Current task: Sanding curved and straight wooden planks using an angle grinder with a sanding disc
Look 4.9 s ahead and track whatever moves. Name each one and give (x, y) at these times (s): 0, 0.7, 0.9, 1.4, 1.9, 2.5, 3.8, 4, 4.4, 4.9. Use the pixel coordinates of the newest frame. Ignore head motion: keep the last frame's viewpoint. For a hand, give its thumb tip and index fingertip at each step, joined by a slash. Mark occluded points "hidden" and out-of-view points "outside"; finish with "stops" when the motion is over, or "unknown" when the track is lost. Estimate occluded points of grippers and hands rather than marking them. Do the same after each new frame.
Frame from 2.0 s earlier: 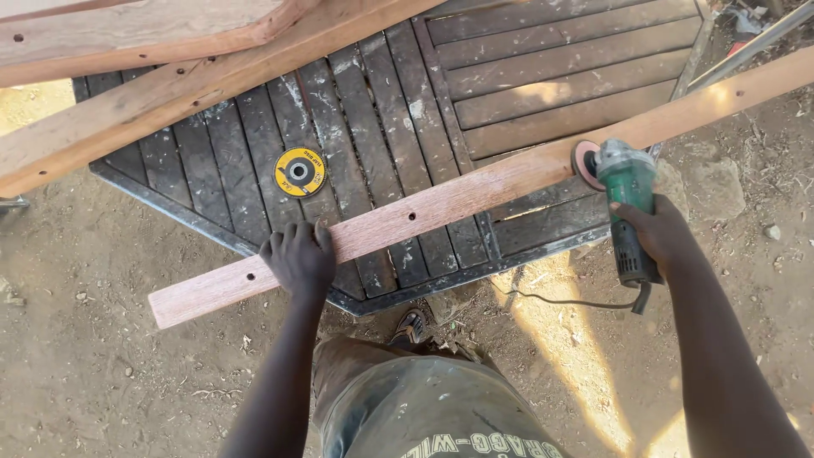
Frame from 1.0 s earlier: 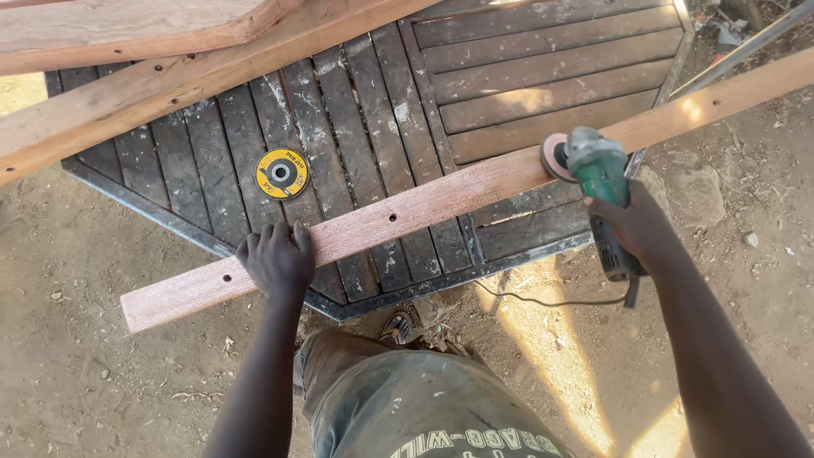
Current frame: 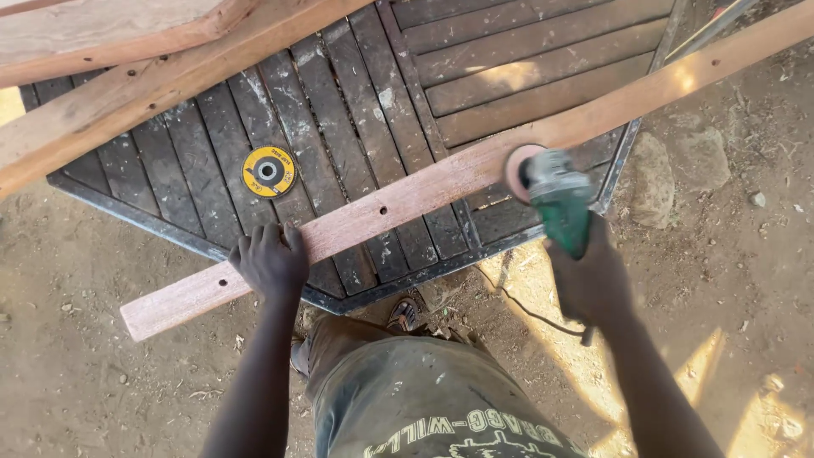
green angle grinder: (563, 214) (547, 216) (480, 235) (490, 221) (219, 320) (339, 291) (116, 364) (166, 345) (411, 250) (581, 187)
long curved wooden plank with holes: (541, 135) (517, 146) (515, 149) (489, 165) (379, 204) (375, 198) (345, 190) (345, 190) (415, 184) (528, 148)
left hand: (288, 225)/(281, 238) (284, 225)/(278, 236) (285, 223)/(278, 234) (221, 252)/(218, 251) (120, 302)/(155, 302) (123, 301)/(149, 292) (94, 325)/(154, 310) (125, 310)/(137, 319) (284, 244)/(264, 225) (347, 204)/(337, 211)
right hand: (547, 245)/(583, 218) (533, 249)/(578, 211) (469, 274)/(510, 228) (468, 257)/(518, 219) (213, 357)/(250, 301) (313, 319)/(367, 291) (120, 400)/(141, 343) (160, 381)/(193, 324) (394, 285)/(440, 240) (562, 208)/(593, 186)

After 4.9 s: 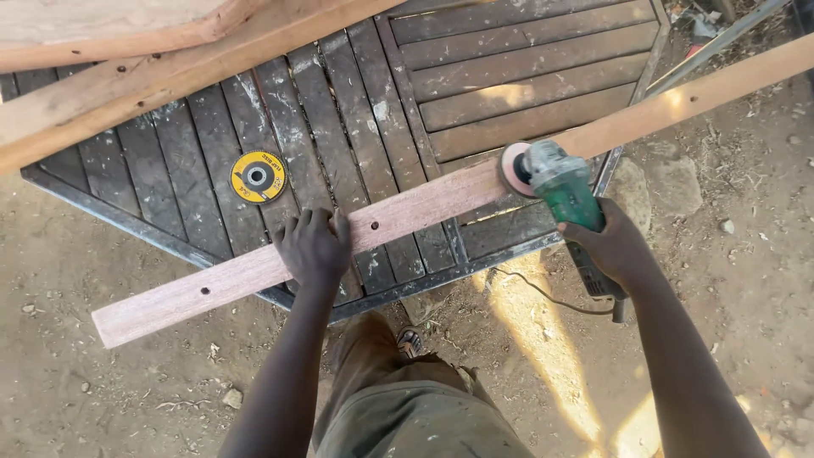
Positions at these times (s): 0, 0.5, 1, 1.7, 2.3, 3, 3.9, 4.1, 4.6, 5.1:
green angle grinder: (572, 206) (546, 192) (606, 177) (800, 96) (593, 161) (792, 88) (579, 194) (617, 179) (739, 143) (583, 203)
long curved wooden plank with holes: (528, 165) (511, 139) (578, 140) (683, 119) (620, 126) (653, 106) (678, 120) (654, 126) (685, 119) (691, 123)
left hand: (342, 211)/(330, 218) (341, 206)/(329, 214) (367, 185)/(351, 200) (503, 155)/(473, 165) (495, 146)/(472, 157) (494, 146)/(468, 160) (453, 152)/(444, 149) (450, 148)/(439, 147) (453, 144)/(441, 148) (432, 150)/(421, 152)
right hand: (554, 226)/(583, 205) (528, 219)/(561, 191) (593, 197)/(611, 182) (774, 114)/(807, 111) (591, 183)/(598, 162) (777, 109)/(809, 82) (586, 222)/(588, 175) (614, 206)/(629, 162) (721, 165)/(753, 146) (593, 233)/(596, 186)

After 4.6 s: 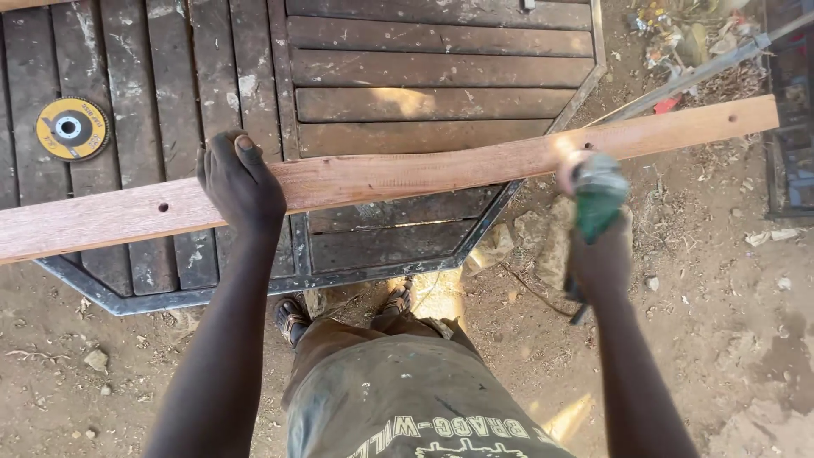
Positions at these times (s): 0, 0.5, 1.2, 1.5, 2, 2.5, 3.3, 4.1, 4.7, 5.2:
green angle grinder: (595, 210) (388, 241) (401, 253) (450, 259) (447, 242) (385, 211) (688, 177) (684, 190) (687, 178) (533, 183)
long curved wooden plank with holes: (382, 177) (383, 177) (384, 176) (379, 175) (381, 177) (398, 170) (392, 180) (387, 186) (397, 175) (399, 174)
left hand: (239, 141)/(244, 143) (198, 142)/(209, 141) (190, 139)/(202, 143) (196, 131)/(204, 135) (201, 136)/(208, 142) (189, 132)/(197, 137) (210, 135)/(215, 152) (281, 171)/(279, 156) (411, 201)/(398, 158) (413, 197)/(400, 157)
right hand: (572, 230)/(609, 217) (382, 280)/(414, 225) (389, 286)/(419, 240) (426, 284)/(455, 269) (426, 265)/(450, 246) (380, 247)/(405, 200) (663, 195)/(694, 185) (662, 206)/(692, 196) (664, 197)/(701, 174) (537, 213)/(547, 168)

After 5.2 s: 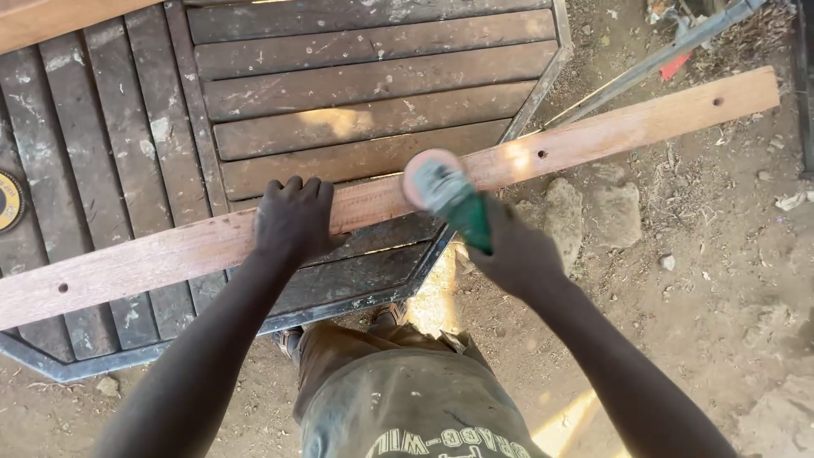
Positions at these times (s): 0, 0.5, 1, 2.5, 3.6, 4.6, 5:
green angle grinder: (466, 215) (708, 140) (489, 227) (567, 334) (461, 421) (576, 202) (550, 202)
long curved wooden plank with holes: (324, 214) (309, 215) (311, 217) (319, 216) (217, 242) (279, 228) (259, 241)
left hand: (343, 236)/(324, 194) (348, 238)/(320, 193) (345, 241)/(321, 197) (358, 229)/(345, 188) (306, 249)/(292, 193) (436, 165)/(422, 173) (431, 166)/(423, 168)
right hand: (469, 252)/(483, 196) (685, 160)/(737, 141) (488, 265)/(507, 208) (576, 335)/(546, 326) (461, 429)/(457, 399) (565, 230)/(591, 195) (549, 230)/(567, 192)

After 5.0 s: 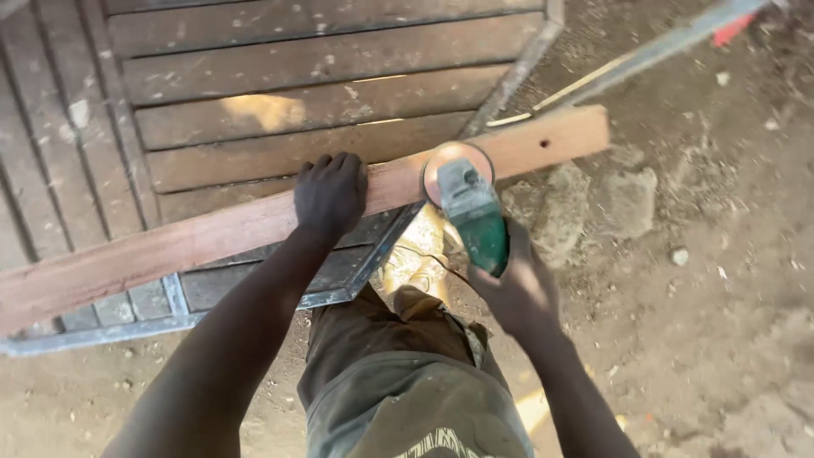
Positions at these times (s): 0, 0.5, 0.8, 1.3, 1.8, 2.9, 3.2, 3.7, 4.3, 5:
green angle grinder: (480, 230) (591, 183) (492, 200) (582, 188) (604, 193) (646, 197) (631, 202) (615, 202) (508, 218) (656, 198)
long curved wooden plank with holes: (146, 256) (168, 250) (189, 243) (175, 248) (177, 250) (183, 254) (185, 254) (187, 257) stops
right hand: (469, 265)/(504, 218) (560, 209)/(607, 179) (488, 240)/(515, 187) (552, 216)/(601, 180) (574, 221)/(620, 188) (610, 217)/(656, 195) (592, 224)/(637, 202) (585, 232)/(629, 197) (505, 255)/(530, 203) (625, 219)/(664, 203)

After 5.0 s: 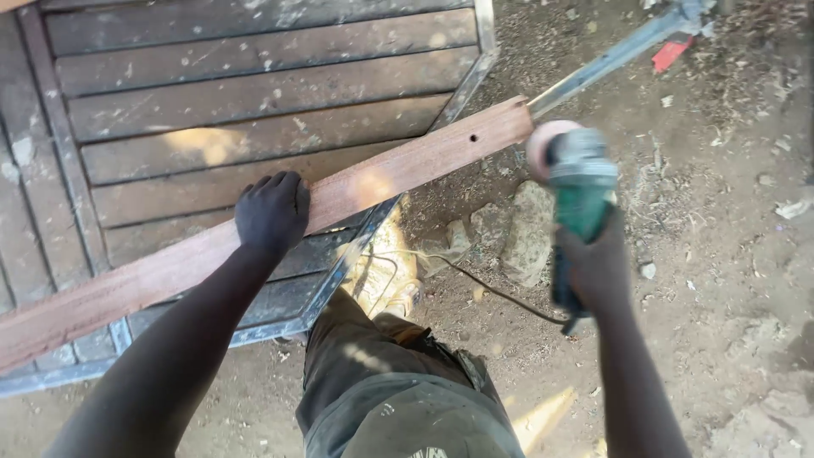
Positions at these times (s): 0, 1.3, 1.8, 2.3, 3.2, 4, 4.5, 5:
green angle grinder: (581, 207) (448, 196) (496, 187) (539, 175) (587, 240) (519, 241) (230, 309) (376, 296)
long curved wooden plank with holes: (121, 291) (126, 286) (121, 292) (124, 290) (94, 314) (91, 300) (73, 307) (52, 325)
left hand: (309, 180)/(295, 193) (304, 181)/(299, 188) (300, 180)/(297, 185) (297, 179)/(296, 181) (283, 181)/(280, 193) (265, 198)/(264, 197) (141, 315)/(100, 280) (99, 334)/(47, 312)
right hand: (553, 229)/(591, 212) (440, 235)/(465, 184) (472, 219)/(510, 186) (515, 205)/(556, 173) (567, 264)/(593, 241) (480, 266)/(554, 243) (225, 361)/(264, 295) (348, 331)/(404, 294)

